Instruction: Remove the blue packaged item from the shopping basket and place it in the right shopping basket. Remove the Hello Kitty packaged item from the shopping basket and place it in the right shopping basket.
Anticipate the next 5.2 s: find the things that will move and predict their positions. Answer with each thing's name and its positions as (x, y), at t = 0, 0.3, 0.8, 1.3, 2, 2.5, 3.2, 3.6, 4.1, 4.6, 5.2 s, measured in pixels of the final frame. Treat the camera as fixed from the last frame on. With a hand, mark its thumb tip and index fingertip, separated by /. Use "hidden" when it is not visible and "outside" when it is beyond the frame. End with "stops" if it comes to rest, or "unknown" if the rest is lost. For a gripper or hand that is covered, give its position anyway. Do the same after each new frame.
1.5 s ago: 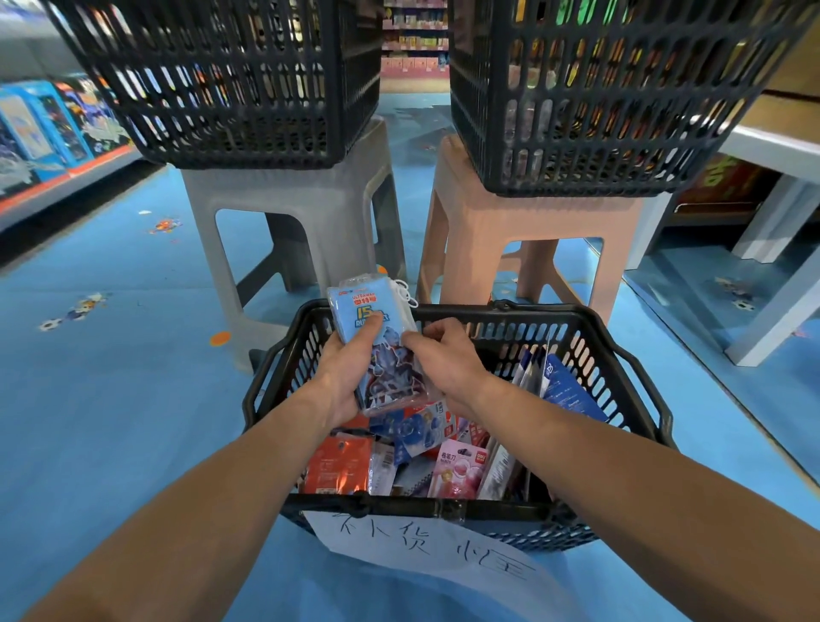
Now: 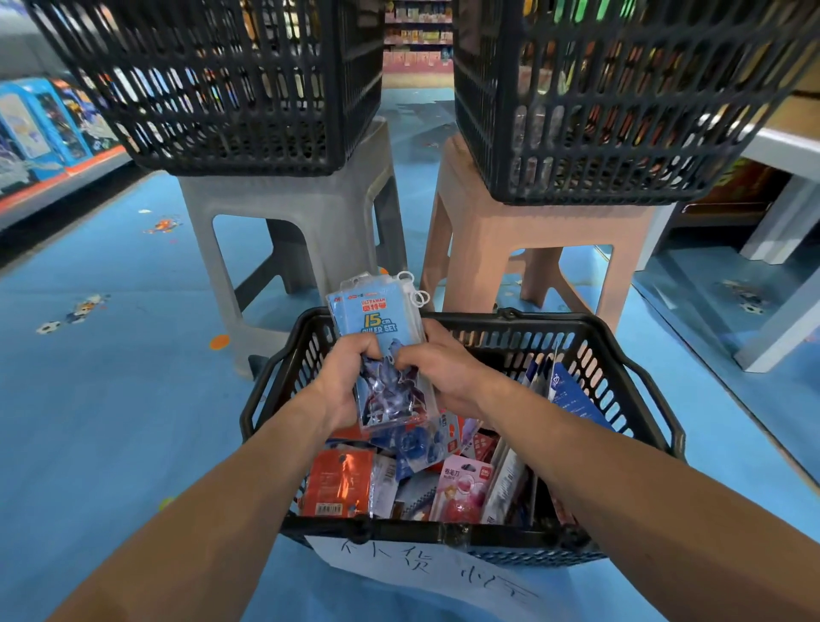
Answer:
blue ruler set packs: (382, 353) (377, 342) outside hidden outside (617, 127) (632, 64) (621, 49) (621, 49) (621, 49) hidden
red Hello Kitty pack: hidden hidden hidden hidden hidden hidden hidden hidden hidden (352, 261) (381, 387)
left hand: (378, 368)/(400, 351) (373, 357)/(395, 348) outside unknown
right hand: (397, 372)/(383, 338) (395, 370)/(383, 328) outside unknown

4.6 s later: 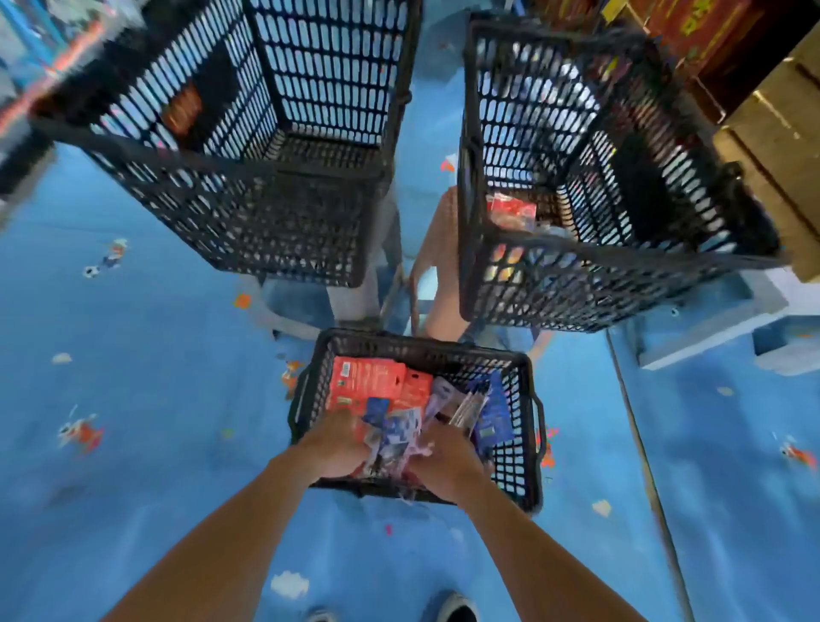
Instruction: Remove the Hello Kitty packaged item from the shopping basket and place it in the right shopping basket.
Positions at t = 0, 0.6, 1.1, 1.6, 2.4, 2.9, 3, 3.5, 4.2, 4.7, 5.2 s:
red Hello Kitty pack: (365, 377) (373, 375) (378, 366) (361, 358) (370, 363) (370, 368) (369, 359) (345, 352) (343, 336) stops
red Hello Kitty pack: (413, 389) (413, 389) (413, 389) (407, 386) (395, 378) (389, 361) (389, 359) (369, 355) (361, 342) stops
left hand: (368, 448)/(364, 450) (361, 404)/(353, 377) (373, 394)/(365, 368) (360, 380)/(359, 386) (369, 381)/(377, 377) (404, 404)/(398, 379) (397, 399)/(394, 374) (364, 384)/(363, 366) (351, 367)/(346, 351) stops
right hand: (413, 457)/(415, 448) (396, 387)/(412, 380) (388, 368)/(394, 376) (408, 404)/(422, 399) (400, 361)/(397, 364) (392, 374)/(388, 355) (394, 370)/(391, 358) (428, 393)/(424, 393) (394, 386)/(397, 380) (384, 393)/(390, 373) (399, 397)/(395, 398)

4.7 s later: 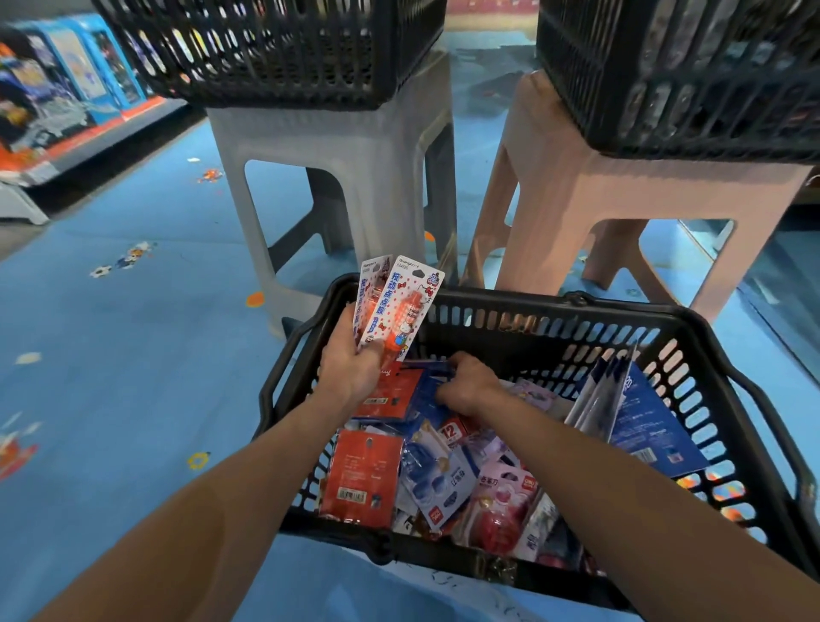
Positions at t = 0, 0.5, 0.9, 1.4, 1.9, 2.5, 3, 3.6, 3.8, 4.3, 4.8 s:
red Hello Kitty pack: (370, 295) (363, 290) (369, 294) (429, 308) (459, 319) (446, 314) (418, 308) (403, 283) (400, 289) (423, 301) (411, 288)
red Hello Kitty pack: (400, 312) (392, 305) (400, 313) (467, 338) (497, 350) (485, 343) (460, 335) (464, 345) (438, 340) (449, 327) (452, 400)
blue Hello Kitty pack: (651, 426) (651, 426) (651, 426) (651, 426) (671, 456) (653, 459) (646, 326) (485, 312) (488, 345) (513, 328) (478, 321)
left hand: (379, 336)/(374, 306) (375, 335)/(370, 297) (385, 339)/(379, 302) (453, 365)/(459, 331) (476, 373)/(481, 339) (474, 367)/(474, 332) (455, 363)/(457, 327) (457, 338)/(466, 311) (444, 322)/(447, 307) (449, 338)/(470, 316) (440, 277)/(471, 294)
right hand: (434, 391)/(445, 366) (460, 396)/(453, 397) (469, 419)/(444, 397) (597, 351)/(626, 323) (602, 355)/(589, 378) (576, 400)/(590, 406) (705, 232)/(684, 254) (504, 343)/(526, 292) (471, 340)/(517, 331) (469, 316)/(498, 294) (460, 292)/(453, 287)

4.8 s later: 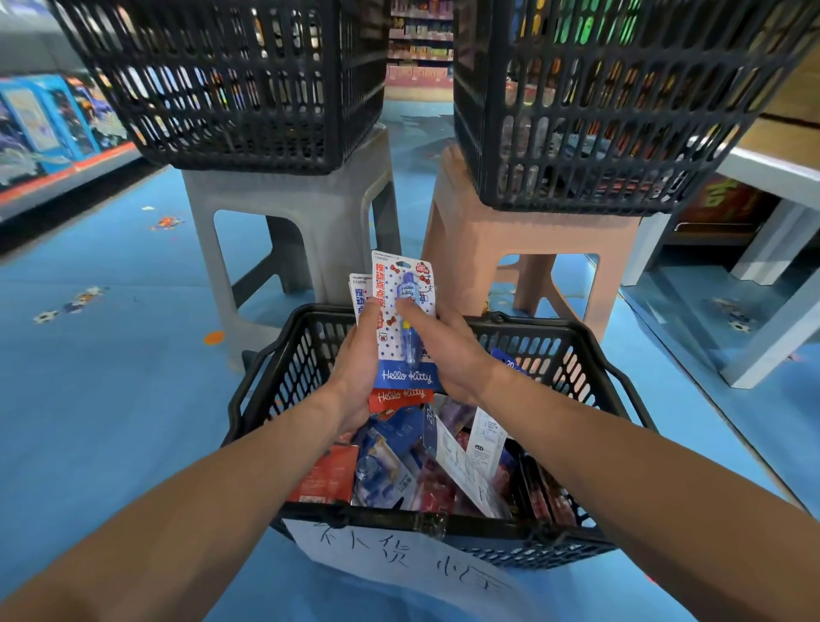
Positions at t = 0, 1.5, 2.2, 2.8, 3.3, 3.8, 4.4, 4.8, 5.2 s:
blue Hello Kitty pack: (405, 321) (373, 230) outside hidden outside (548, 134) (555, 132) (565, 129) (568, 124)
left hand: (382, 298)/(410, 313) (361, 201)/(364, 248) unknown
right hand: (398, 308)/(392, 306) (392, 225)/(364, 197) unknown

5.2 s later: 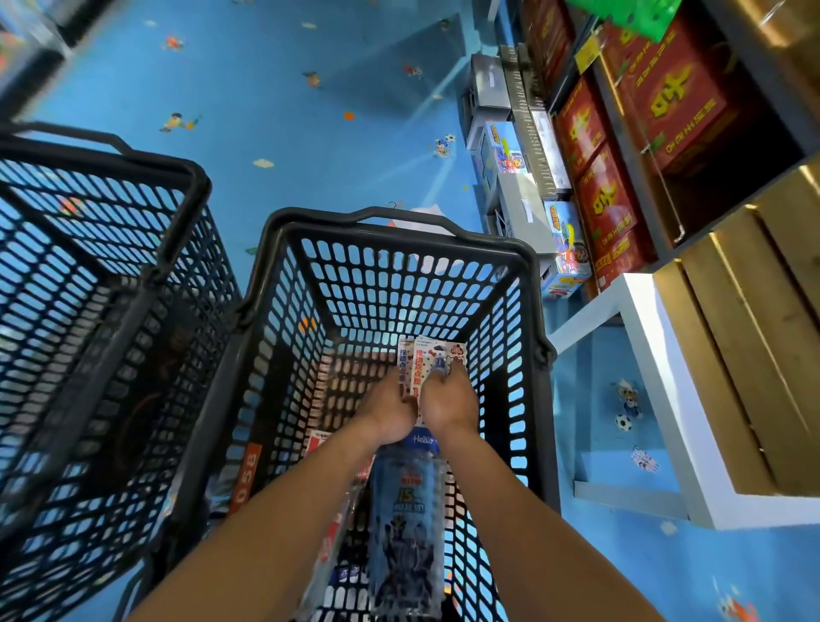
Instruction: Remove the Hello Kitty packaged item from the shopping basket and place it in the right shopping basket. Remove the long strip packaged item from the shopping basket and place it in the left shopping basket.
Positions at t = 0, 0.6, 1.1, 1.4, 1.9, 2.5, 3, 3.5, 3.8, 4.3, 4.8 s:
long 20 cm ruler pack: (325, 607) (325, 607) (325, 607) (325, 607) (325, 607) (317, 600) (268, 563) (271, 551) (270, 552) (268, 567) (268, 555)
long 20 cm ruler pack: outside outside outside outside outside outside outside outside outside outside (253, 613)
left hand: (413, 399)/(413, 375) (335, 425)/(341, 389) outside outside outside outside/(286, 602) (257, 583)/(266, 584) (268, 583)/(279, 571) (266, 587)/(283, 554) (268, 616)/(278, 603) (266, 596)/(278, 591)
right hand: (438, 374)/(442, 365) (375, 434)/(406, 397) outside outside outside (300, 603)/outside (299, 599)/(340, 576) (324, 578)/(352, 558) (295, 621)/(296, 583) (275, 600)/(281, 573) (264, 578)/(267, 564)

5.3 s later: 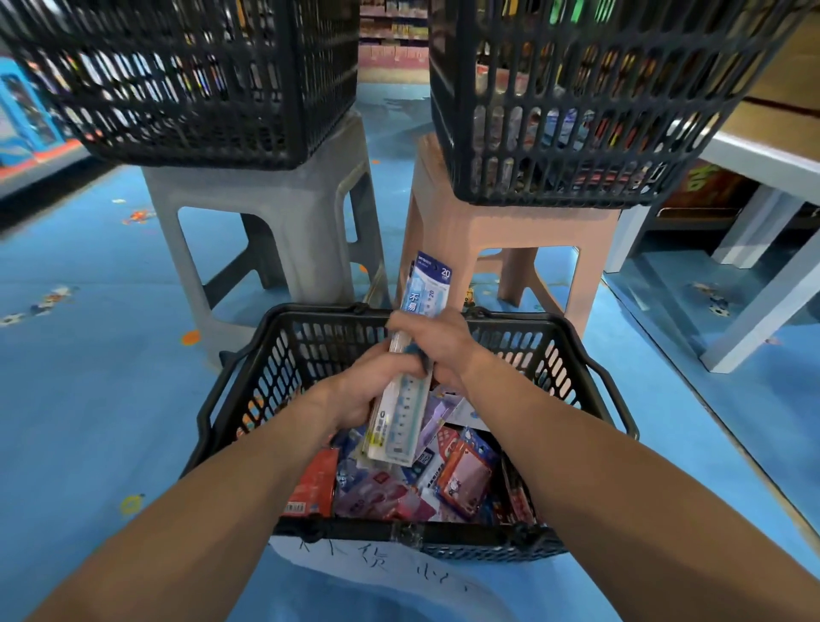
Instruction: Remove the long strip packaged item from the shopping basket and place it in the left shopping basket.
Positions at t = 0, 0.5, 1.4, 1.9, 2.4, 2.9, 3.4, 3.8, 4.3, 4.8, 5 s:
long 20 cm ruler pack: (410, 359) (415, 334) (381, 336) (337, 292) outside hidden outside outside (293, 119) (277, 77) (253, 9)
long 20 cm ruler pack: (410, 359) (416, 333) (381, 336) (341, 303) outside hidden outside outside (296, 130) (278, 80) (253, 9)
left hand: (424, 385)/(433, 366) (382, 325)/(422, 398) (372, 372)/(382, 394) (328, 379)/(348, 369) outside unknown
right hand: (393, 331)/(397, 323) (395, 297)/(418, 290) (360, 308)/(393, 298) (346, 309)/(357, 265) outside unknown

